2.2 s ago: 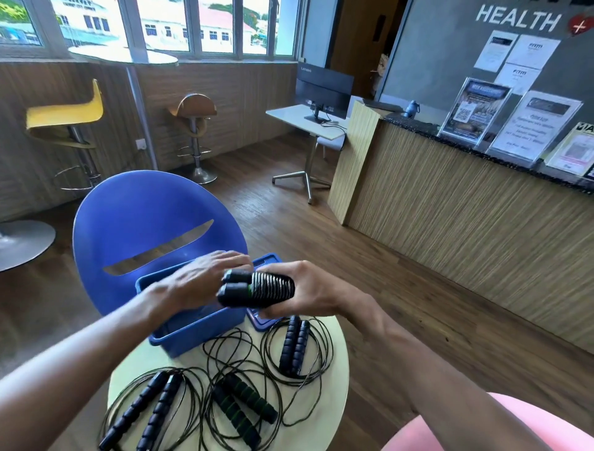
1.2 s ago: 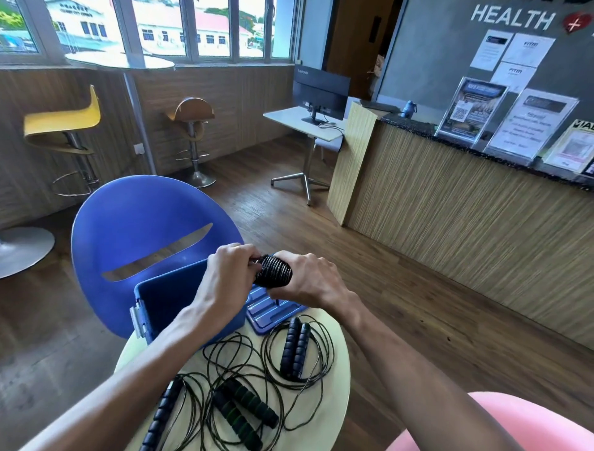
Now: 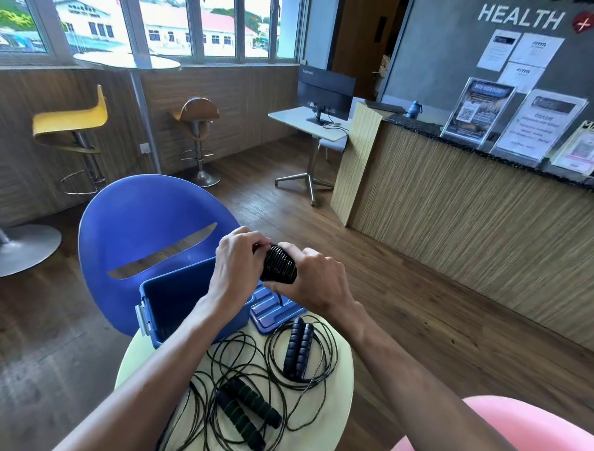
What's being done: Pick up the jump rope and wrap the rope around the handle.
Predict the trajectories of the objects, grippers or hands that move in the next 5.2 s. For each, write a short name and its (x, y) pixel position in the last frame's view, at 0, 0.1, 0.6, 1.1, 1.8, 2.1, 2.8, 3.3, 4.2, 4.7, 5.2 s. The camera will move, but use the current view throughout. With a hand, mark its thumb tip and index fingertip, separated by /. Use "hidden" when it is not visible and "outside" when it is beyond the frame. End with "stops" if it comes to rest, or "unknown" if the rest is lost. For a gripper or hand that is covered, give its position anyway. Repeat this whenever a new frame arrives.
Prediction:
black jump rope with green-trimmed handles: (278, 264) (279, 264) (284, 265) (283, 266) (285, 268) (282, 273) (293, 267) (293, 281) (272, 300) (273, 307) (282, 309)
left hand: (264, 246)/(271, 244) (265, 249)/(267, 249) (275, 264)/(274, 256) (269, 264)/(279, 247) (267, 268)/(269, 263) (268, 272)/(267, 264) (288, 263)/(283, 262) (297, 289)/(281, 294) (266, 318)/(266, 292) (267, 343)/(270, 292) (261, 317)/(271, 295)
right hand: (263, 282)/(280, 239) (265, 279)/(282, 237) (270, 279)/(287, 242) (270, 281)/(286, 242) (270, 281)/(286, 250) (268, 287)/(282, 253) (278, 279)/(293, 248) (283, 293)/(292, 273) (272, 317)/(282, 296) (272, 327)/(278, 303) (273, 332)/(287, 315)

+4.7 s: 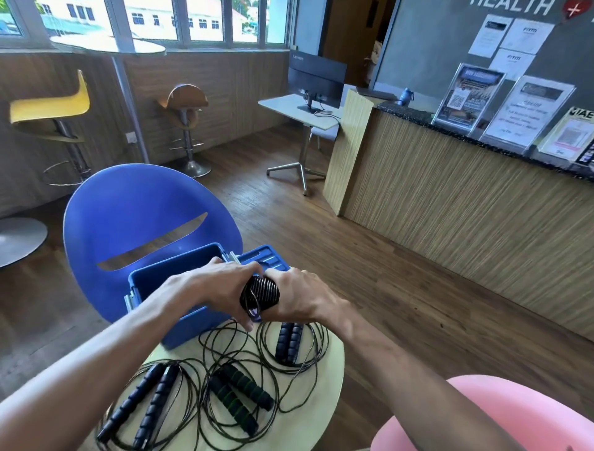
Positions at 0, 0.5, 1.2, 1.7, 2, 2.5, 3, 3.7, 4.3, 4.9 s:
black jump rope with green-trimmed handles: (262, 293) (270, 295) (267, 296) (253, 309) (259, 310) (244, 307) (234, 304) (213, 312) (196, 312) (214, 296)
left hand: (256, 328)/(259, 279) (251, 304)/(260, 281) (258, 304)/(255, 285) (258, 342)/(256, 308) (262, 319)/(257, 299) (249, 336)/(245, 296) (224, 315)/(224, 298) (201, 325)/(198, 309) (177, 322)/(183, 298) (189, 296)/(179, 262)
right hand: (261, 313)/(267, 289) (262, 318)/(276, 300) (264, 309)/(275, 292) (256, 308)/(262, 292) (271, 307)/(268, 296) (250, 305)/(253, 294) (234, 308)/(238, 303) (202, 324)/(211, 318) (177, 329)/(196, 310) (191, 309)/(209, 287)

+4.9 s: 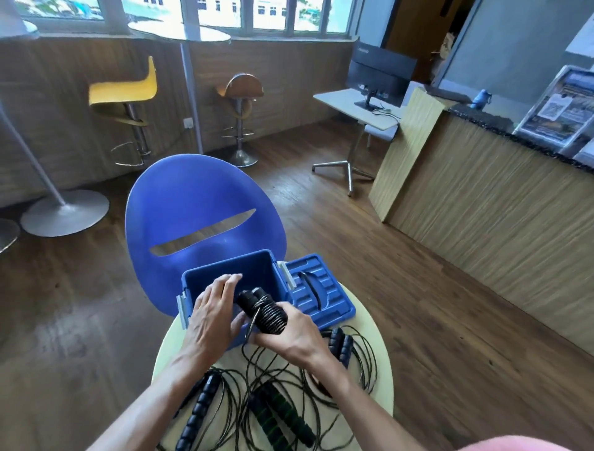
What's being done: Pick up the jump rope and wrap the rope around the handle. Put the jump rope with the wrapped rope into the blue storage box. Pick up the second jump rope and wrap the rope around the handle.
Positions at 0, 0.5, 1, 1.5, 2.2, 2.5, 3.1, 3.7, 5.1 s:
black jump rope with green-trimmed handles: (267, 314) (258, 294) (235, 284) (215, 315) (207, 311) (213, 310) stops
black jump rope with blue-trimmed handles: (340, 349) (340, 349) (340, 349) (340, 349) (340, 349) (340, 349) (340, 349) (340, 349) (360, 356)
left hand: (243, 314)/(238, 276) (194, 303)/(187, 286) (189, 295)/(181, 280) (187, 294)/(183, 279) (191, 295)/(180, 276) (207, 301)/(194, 283) (186, 376)/(192, 347) (207, 407)/(232, 381) (355, 359)/(366, 342)
right hand: (249, 335)/(266, 307) (244, 301)/(264, 285) (232, 298)/(236, 266) (220, 314)/(214, 285) (203, 311)/(209, 289) (233, 301)/(245, 278) (232, 380)/(260, 351) (251, 440)/(291, 414) (359, 387)/(375, 357)

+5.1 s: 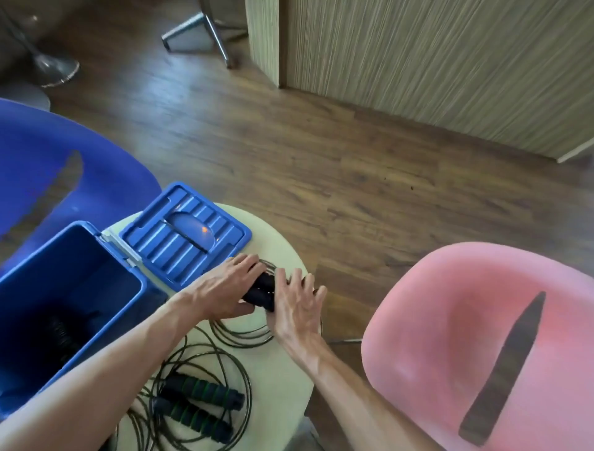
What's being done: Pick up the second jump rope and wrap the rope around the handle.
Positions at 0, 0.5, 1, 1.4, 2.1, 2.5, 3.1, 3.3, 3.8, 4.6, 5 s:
black jump rope with blue-trimmed handles: (265, 290) (276, 284) (330, 310) (442, 240) (443, 304) hidden outside outside outside outside outside
left hand: (254, 304)/(262, 275) (259, 313)/(251, 276) (193, 330)/(203, 368) outside/(267, 438) outside outside outside unknown
right hand: (274, 323)/(279, 284) (301, 297)/(286, 258) (417, 357)/(390, 316) (514, 269)/(500, 224) (337, 418)/(462, 318) (375, 368)/(405, 341) unknown

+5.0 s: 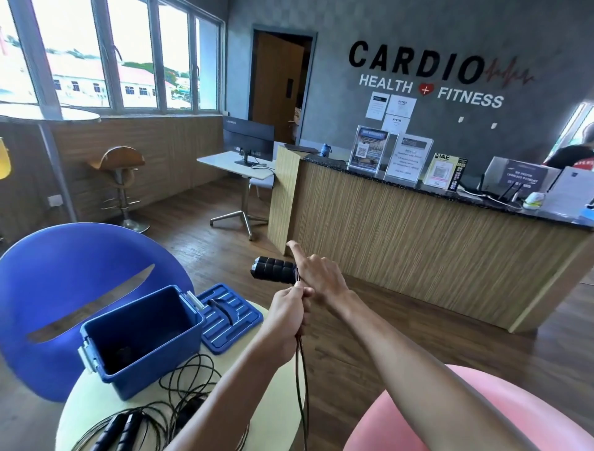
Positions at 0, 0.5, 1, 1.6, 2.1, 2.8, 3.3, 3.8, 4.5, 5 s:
black jump rope with blue-trimmed handles: (278, 271) (279, 260) (277, 299) (282, 305) (281, 272) (293, 260) (309, 274) (288, 288) (286, 342) (289, 330)
left hand: (300, 280)/(313, 293) (294, 298)/(290, 320) (285, 299)/(285, 300) (281, 266)/(284, 270) (280, 300)/(287, 288) (299, 275)/(312, 307) (316, 292)/(324, 311) (295, 328)/(295, 343) (293, 306)/(287, 309) (293, 285)/(296, 298)
right hand: (306, 271)/(294, 239) (300, 271)/(288, 226) (293, 312)/(273, 262) (277, 323)/(294, 277) (290, 285)/(289, 257) (297, 269)/(298, 233) (315, 292)/(323, 279) (296, 318)/(299, 297) (289, 375)/(297, 316) (295, 346)/(299, 297)

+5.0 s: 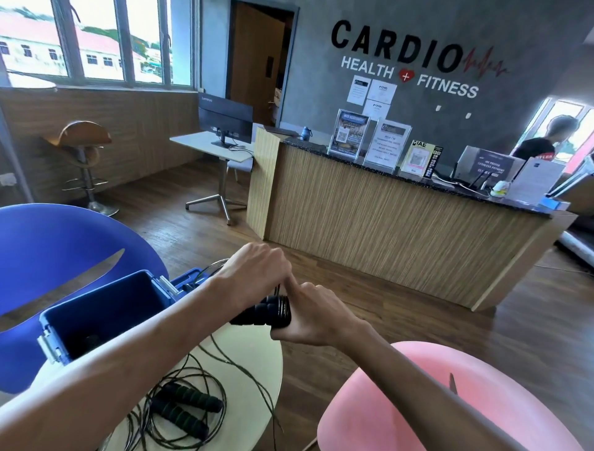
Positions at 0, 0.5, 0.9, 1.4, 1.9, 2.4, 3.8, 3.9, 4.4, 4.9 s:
black jump rope with blue-trimmed handles: (266, 312) (276, 289) (276, 274) (269, 281) (265, 294) (262, 299) (263, 290) (265, 284) (246, 316) (234, 359)
left hand: (270, 267)/(273, 280) (290, 310)/(277, 313) (279, 285)/(291, 317) (276, 303)/(275, 330) (268, 324)/(274, 349) (262, 336)/(253, 349) (260, 312)/(269, 312) (262, 315)/(263, 318) (237, 336)/(245, 363) (229, 386)/(236, 416)
right hand: (272, 328)/(276, 280) (275, 302)/(276, 266) (272, 288)/(279, 248) (272, 298)/(292, 284) (269, 312)/(284, 296) (267, 328)/(274, 307) (263, 304)/(265, 275) (264, 301)/(265, 267) (250, 327)/(254, 300) (237, 374)/(254, 353)

